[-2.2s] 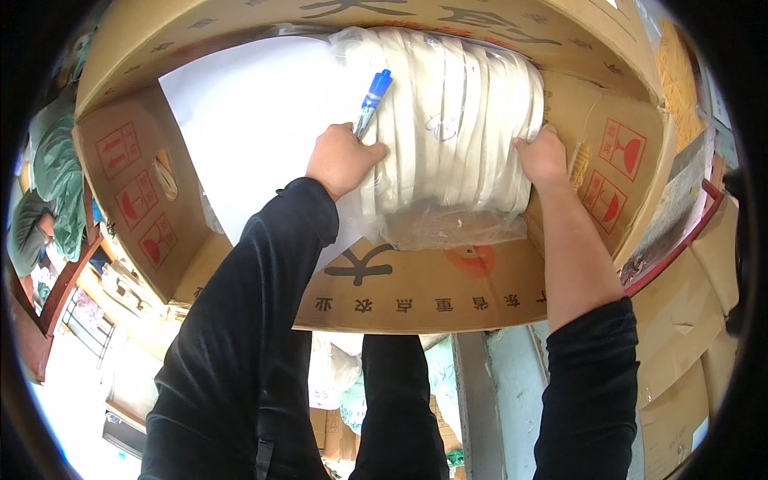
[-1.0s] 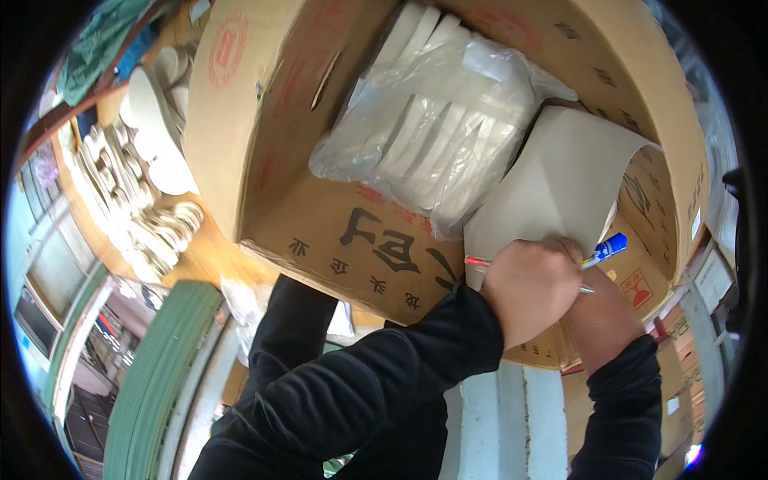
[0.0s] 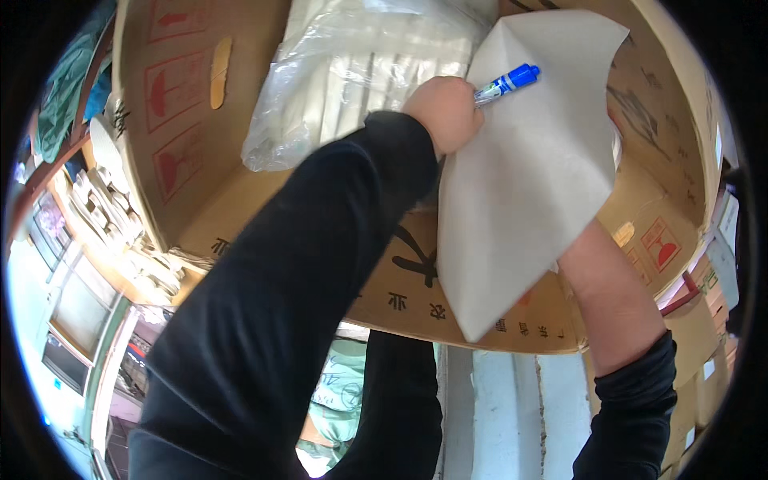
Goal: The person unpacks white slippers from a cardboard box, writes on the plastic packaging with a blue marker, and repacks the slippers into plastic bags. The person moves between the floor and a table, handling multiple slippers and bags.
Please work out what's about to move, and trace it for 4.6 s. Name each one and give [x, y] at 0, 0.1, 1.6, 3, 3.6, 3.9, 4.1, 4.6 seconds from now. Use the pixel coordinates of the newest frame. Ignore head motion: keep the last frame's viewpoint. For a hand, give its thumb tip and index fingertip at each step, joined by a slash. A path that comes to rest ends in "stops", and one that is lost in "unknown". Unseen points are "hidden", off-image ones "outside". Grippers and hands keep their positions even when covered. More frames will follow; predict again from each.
blue marker: [504, 85] [508, 98] [469, 103] [244, 286] outside outside outside outside
thin silver and red pen: hidden hidden [445, 117] hidden hidden [190, 453] [196, 436] [146, 433]
white paper sheet: [534, 162] [529, 161] [474, 162] [365, 129] stops
bagged bundle of white slipper soles: [616, 146] hidden [561, 154] [546, 163] stops
left hand: [475, 109]/[465, 113] [468, 115]/[460, 112] [433, 120]/[442, 100] [244, 353]/[257, 327] outside [188, 459]/[201, 456] [199, 443]/[207, 440] [153, 444]/[159, 436]
right hand: [485, 153]/[479, 126] [487, 155]/[480, 128] [460, 155]/[472, 118] [330, 322]/[335, 295] outside outside outside outside

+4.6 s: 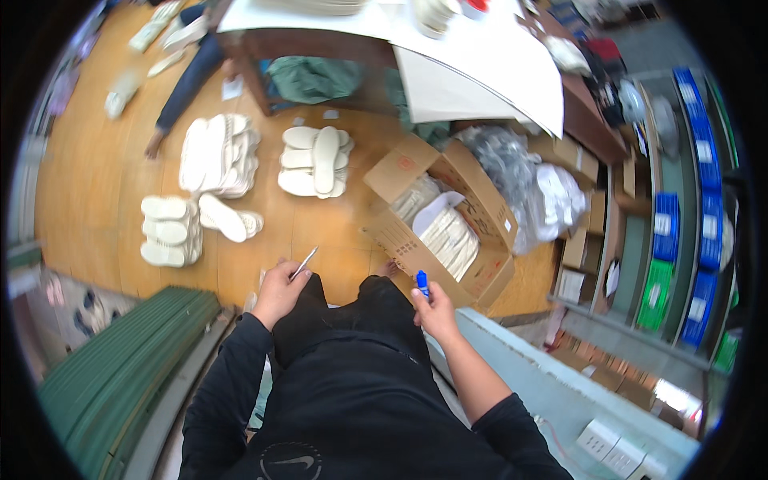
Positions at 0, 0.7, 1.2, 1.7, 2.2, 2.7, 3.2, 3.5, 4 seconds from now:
blue marker: [424, 287] [468, 260] [433, 194] [435, 218] [443, 208] [438, 208] [432, 206] [429, 207] [452, 213]
thin silver and red pen: [302, 264] [414, 222] [414, 240] [422, 208] [429, 180] [431, 180] [428, 180] [423, 192] [414, 212]
white paper sheet: [434, 210] [434, 210] [451, 203] [447, 228] [450, 220] [447, 222] [444, 223] [444, 223] [449, 214]
left hand: [305, 273]/[303, 276] [416, 224]/[411, 221] [419, 229]/[420, 235] [421, 190]/[422, 181] [423, 185]/[421, 177] [423, 186]/[422, 179] [422, 186]/[419, 180] [422, 189]/[417, 183] [413, 214]/[413, 208]
right hand: [415, 290]/[417, 293] [468, 257]/[460, 256] [432, 192]/[429, 197] [430, 221]/[428, 220] [441, 207]/[435, 207] [433, 200]/[433, 200] [425, 199]/[424, 200] [422, 201]/[423, 201] [445, 205]/[447, 203]

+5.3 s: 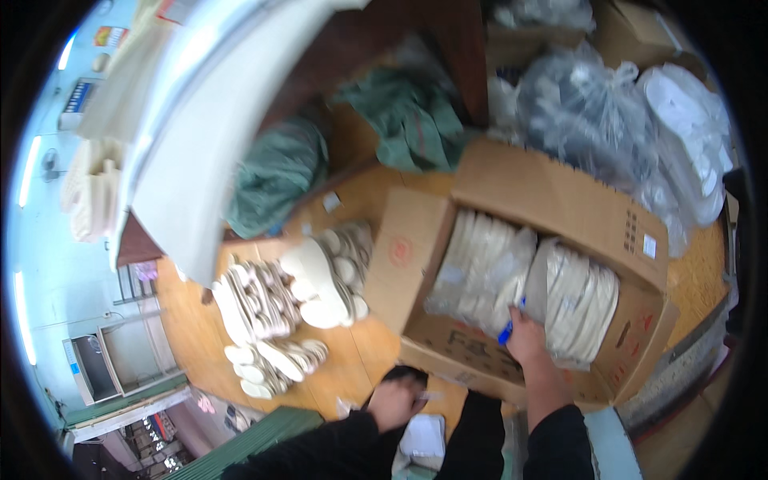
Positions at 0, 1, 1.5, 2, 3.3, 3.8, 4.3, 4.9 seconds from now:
blue marker: [510, 325] [517, 330] [537, 317] [553, 311] [558, 309] [560, 310] [558, 314] [557, 316]
thin silver and red pen: [425, 396] [398, 425] [429, 424] [461, 428] stops
white paper sheet: [536, 278] [536, 281] [538, 296] [541, 282] [548, 283] stops
left hand: [423, 403]/[416, 396] [401, 428]/[390, 423] [422, 430]/[415, 429] [453, 433]/[448, 434] stops
right hand: [513, 331]/[513, 307] [520, 328]/[525, 310] [537, 328]/[535, 304] [551, 320]/[548, 298] [554, 316]/[555, 297] stops

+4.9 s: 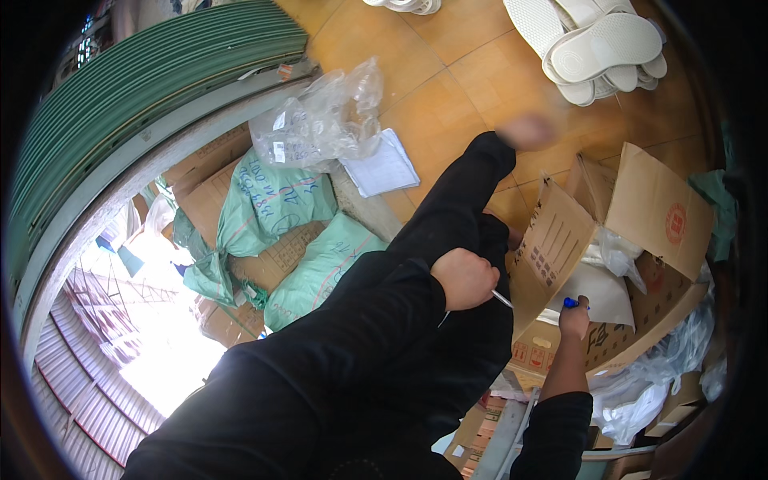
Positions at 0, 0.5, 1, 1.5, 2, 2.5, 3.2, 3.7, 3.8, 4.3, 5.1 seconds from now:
blue marker: [572, 302] [575, 279] [590, 298] [603, 273] [614, 271] [618, 244] [617, 247] [618, 261] [618, 258] [615, 269] [621, 263]
thin silver and red pen: [500, 298] [485, 285] [625, 265] hidden hidden hidden hidden hidden hidden hidden [650, 225]
white paper sheet: [596, 293] [596, 293] [594, 291] [602, 289] [600, 292] [597, 274] [596, 274] [599, 283] [599, 279] [601, 292] [600, 288]
white slipper soles in loose clear bag: [616, 253] [616, 253] [616, 253] [608, 235] [609, 233] [612, 239] [612, 239] [609, 236] [608, 233] [608, 238] [607, 228]
left hand: [488, 291]/[480, 282] [479, 279]/[466, 270] [612, 269]/[617, 250] [653, 243]/[657, 236] [649, 242]/[653, 234] [647, 250]/[652, 246] [647, 251]/[651, 246] [649, 240]/[656, 235] [648, 237]/[657, 231] [641, 237]/[649, 229] [640, 235]/[638, 224]
right hand: [570, 303]/[582, 295] [576, 285]/[581, 273] [599, 284]/[597, 279] [612, 262]/[611, 259] [622, 261]/[622, 256] [625, 236]/[623, 235] [625, 238]/[623, 236] [626, 250]/[625, 247] [627, 248]/[625, 245] [624, 260]/[624, 256] [631, 254]/[629, 250]

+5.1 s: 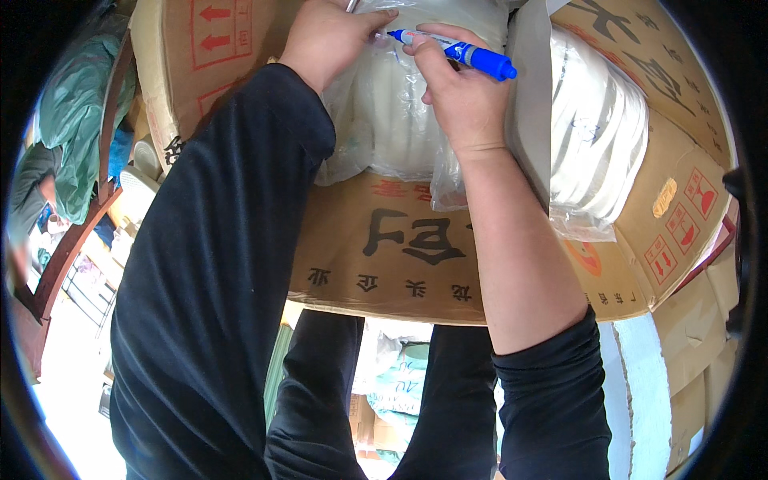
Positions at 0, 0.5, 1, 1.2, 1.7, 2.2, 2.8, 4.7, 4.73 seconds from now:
blue marker: [456, 52] [444, 59] [452, 60] [458, 70] [453, 52] [433, 56] [427, 62] [539, 456] [540, 477]
thin silver and red pen: [353, 6] hidden hidden hidden hidden hidden hidden [438, 392] [431, 445]
white paper sheet: [532, 102] [531, 103] [533, 105] [537, 106] [523, 108] [507, 109] [503, 111] [594, 250] [594, 250]
white slipper soles in loose clear bag: [408, 94] [405, 97] [404, 99] [406, 98] [405, 101] [404, 100] [400, 103] [355, 137] [355, 137]
left hand: [385, 17]/[375, 26] [385, 16]/[371, 26] [381, 18]/[372, 25] [385, 21]/[374, 27] [388, 22]/[376, 19] [386, 32]/[372, 29] [382, 34]/[372, 30] [462, 407]/[431, 361] [453, 464]/[428, 421]
right hand: [412, 41]/[419, 38] [398, 56]/[405, 51] [410, 53]/[416, 53] [417, 60]/[422, 58] [417, 41]/[423, 37] [395, 51]/[404, 48] [395, 62]/[400, 58] [534, 463]/[503, 459] [548, 478]/[515, 478]

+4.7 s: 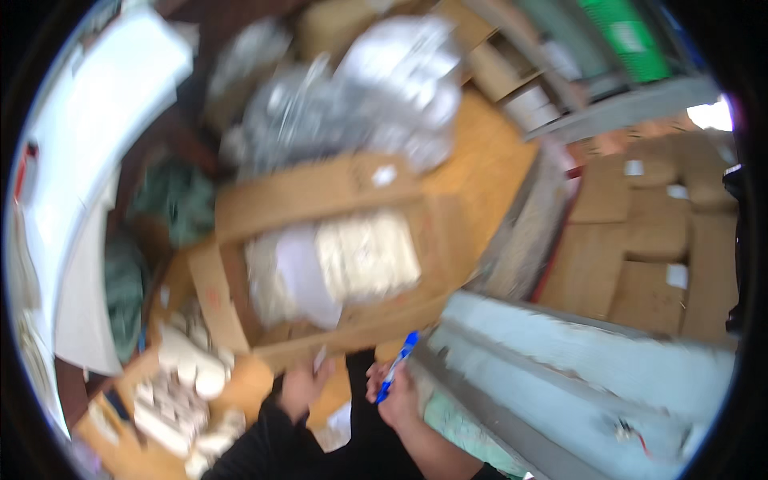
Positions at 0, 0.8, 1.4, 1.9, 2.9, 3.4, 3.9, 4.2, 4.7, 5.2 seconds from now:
blue marker: [397, 366] [486, 406] [496, 407] [414, 428] hidden hidden hidden hidden hidden hidden
thin silver and red pen: [319, 359] hidden hidden outside hidden hidden hidden hidden hidden hidden
crumpled empty clear plastic bag: hidden hidden hidden hidden [336, 457] [336, 457] [336, 457] [336, 457] [336, 457] outside
left hand: [330, 361]/[317, 354] [314, 371]/[334, 376] [429, 416]/[441, 400] outside outside [362, 476]/[371, 472] outside/[388, 479] outside [342, 451]/[360, 449] outside
right hand: [402, 364]/[382, 372] [477, 425]/[451, 410] [491, 423]/[481, 406] [389, 438]/[399, 432] [231, 390]/[223, 375] [216, 404]/[217, 394] [247, 426]/[246, 414] [220, 449]/[216, 437] [273, 454]/[271, 448] [255, 407]/[254, 404]

